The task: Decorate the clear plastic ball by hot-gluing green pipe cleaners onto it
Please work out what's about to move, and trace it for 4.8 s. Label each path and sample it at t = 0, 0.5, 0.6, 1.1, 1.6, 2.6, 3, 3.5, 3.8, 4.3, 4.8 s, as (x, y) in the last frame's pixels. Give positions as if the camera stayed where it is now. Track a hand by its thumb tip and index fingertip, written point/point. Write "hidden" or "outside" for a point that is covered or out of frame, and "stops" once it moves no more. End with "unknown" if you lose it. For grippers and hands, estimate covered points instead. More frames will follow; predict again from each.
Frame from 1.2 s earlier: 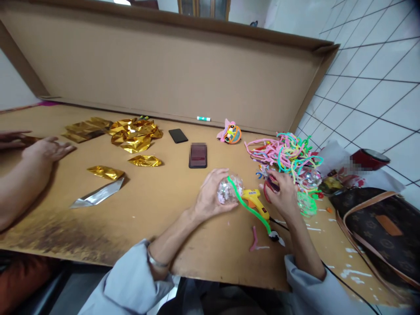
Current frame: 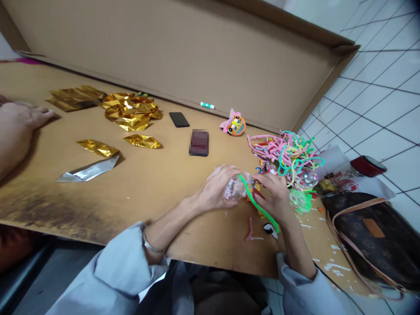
clear plastic ball: (238, 187) (236, 193) (236, 194) (237, 194) (235, 191) (232, 186) (229, 180) (227, 176) (220, 174) (232, 198) (227, 200)
green pipe cleaner: (257, 206) (256, 216) (256, 217) (274, 198) (270, 197) (254, 219) (243, 227) (241, 221) (244, 198) (255, 199) (237, 173)
red-handled scissors: (259, 190) (259, 195) (260, 195) (258, 198) (257, 198) (255, 196) (244, 206) (257, 199) (269, 181) (269, 177) (257, 171)
left hand: (237, 201)/(243, 175) (237, 203)/(247, 180) (237, 204)/(247, 180) (236, 205)/(246, 180) (236, 200)/(244, 179) (234, 195)/(240, 173) (232, 192)/(234, 166) (232, 188)/(229, 161) (218, 182)/(225, 159) (221, 207)/(242, 182) (225, 214)/(239, 180)
right hand: (253, 188)/(250, 179) (256, 191)/(252, 189) (256, 191)/(253, 191) (257, 192)/(256, 198) (256, 189)/(255, 195) (254, 193)/(250, 194) (247, 208)/(244, 207) (259, 200)/(254, 188) (265, 191)/(260, 176) (261, 184)/(260, 168) (252, 179)/(251, 163)

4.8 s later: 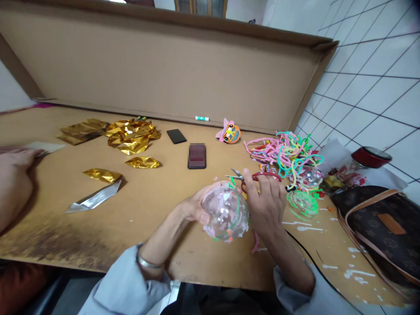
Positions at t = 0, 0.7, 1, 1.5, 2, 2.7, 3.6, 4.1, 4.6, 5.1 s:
clear plastic ball: (224, 213) (206, 188) (217, 186) (223, 197) (225, 199) (228, 203) (229, 207) (231, 210) stops
green pipe cleaner: (233, 183) (230, 174) stops
red-handled scissors: (253, 179) (267, 184) (252, 191) (252, 186) (250, 197) (254, 197) (258, 201) (257, 206) (257, 210) (255, 211)
left hand: (221, 228)/(236, 190) (203, 201)/(211, 168) (224, 204)/(216, 172) (229, 215)/(230, 181) (229, 217)/(233, 184) (232, 221)/(237, 190) (233, 224)/(240, 193) (232, 229)/(241, 196) stops
right hand: (249, 187)/(245, 171) (261, 186)/(266, 168) (252, 192)/(246, 181) (255, 189)/(247, 180) (244, 203)/(242, 193) (248, 199)/(246, 194) (257, 201)/(252, 198) (252, 204)/(250, 203) (251, 210)/(252, 207) (254, 206)/(253, 209)

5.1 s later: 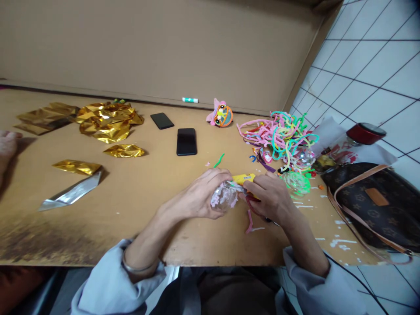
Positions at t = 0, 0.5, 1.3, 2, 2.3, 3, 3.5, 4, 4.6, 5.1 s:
clear plastic ball: (224, 197) (225, 196) (214, 180) (207, 170) (211, 173) (221, 185) stops
red-handled scissors: (248, 194) (249, 193) (237, 217) (234, 218) stops
yellow hot glue gun: (247, 180) (247, 180) (247, 180) (243, 179) (269, 160) (263, 165) (262, 167) (263, 168) stops
left hand: (226, 211)/(236, 182) (226, 211)/(235, 182) (217, 193)/(220, 164) (215, 182)/(208, 154) (220, 187)/(214, 157) (227, 198)/(228, 169) (227, 200)/(230, 171) stops
right hand: (247, 189)/(247, 192) (250, 188)/(246, 194) (241, 222)/(238, 221) (246, 184)/(253, 182) (261, 170)/(272, 166) (259, 174)/(271, 174) (260, 176)/(269, 173) (263, 175)/(273, 176) stops

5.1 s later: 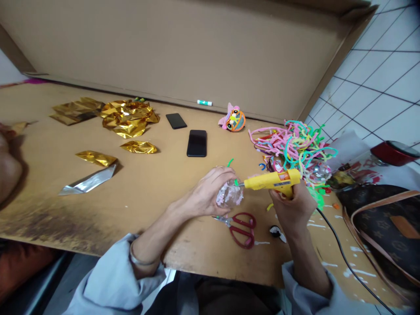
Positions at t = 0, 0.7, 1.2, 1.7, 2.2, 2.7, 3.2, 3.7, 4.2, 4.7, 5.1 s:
yellow hot glue gun: (276, 181) (277, 181) (278, 174) (260, 185) (265, 190) stops
left hand: (232, 207)/(240, 181) (232, 208)/(240, 181) (231, 208)/(237, 178) (233, 208)/(235, 174) (235, 220)/(243, 188) (233, 219)/(243, 188) (235, 219)/(243, 188) (235, 220)/(243, 188) (236, 220)/(244, 188) (235, 221)/(242, 188) (234, 217)/(241, 187)
right hand: (276, 187)/(282, 189) (275, 187)/(282, 187) (270, 183)/(281, 187) (262, 185)/(266, 186) (247, 180)/(253, 184) (237, 184)/(248, 188) (236, 186)/(246, 189) (238, 186)/(246, 190) (241, 186)/(246, 189) (244, 183)/(246, 189) (259, 184)/(249, 187)

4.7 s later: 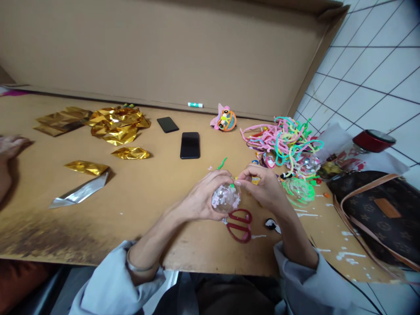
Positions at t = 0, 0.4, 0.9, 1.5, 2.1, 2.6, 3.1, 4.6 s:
left hand: (230, 217)/(235, 185) (230, 214)/(234, 184) (229, 213)/(235, 184) (230, 214)/(234, 183) (231, 215)/(234, 184) (231, 215)/(232, 183) (231, 217)/(231, 182) (231, 218)/(227, 178)
right hand: (236, 180)/(239, 185) (250, 179)/(241, 183) (245, 180)/(239, 185) (244, 182)/(237, 184) (243, 182)/(240, 180) (245, 183)/(240, 179) (243, 183)/(237, 175) (241, 184)/(234, 173)

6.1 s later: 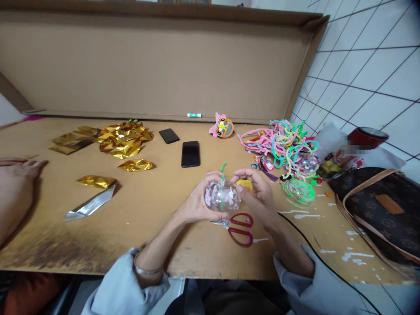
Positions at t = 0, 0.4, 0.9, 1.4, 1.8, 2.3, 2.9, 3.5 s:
clear plastic ball: (222, 196) (227, 206) (229, 210) (230, 211) (230, 212) (229, 210) (228, 210) (226, 201)
left hand: (229, 220)/(224, 183) (233, 223)/(233, 194) (234, 226)/(236, 198) (233, 228)/(238, 199) (233, 227)/(238, 199) (233, 228)/(238, 197) (232, 228)/(237, 198) (229, 227)/(228, 189)
right hand: (237, 186)/(235, 177) (234, 187)/(238, 190) (236, 195)/(240, 197) (238, 199)/(242, 201) (241, 197)/(243, 200) (239, 196)/(235, 188) (238, 195)/(234, 191) (243, 178)/(237, 180)

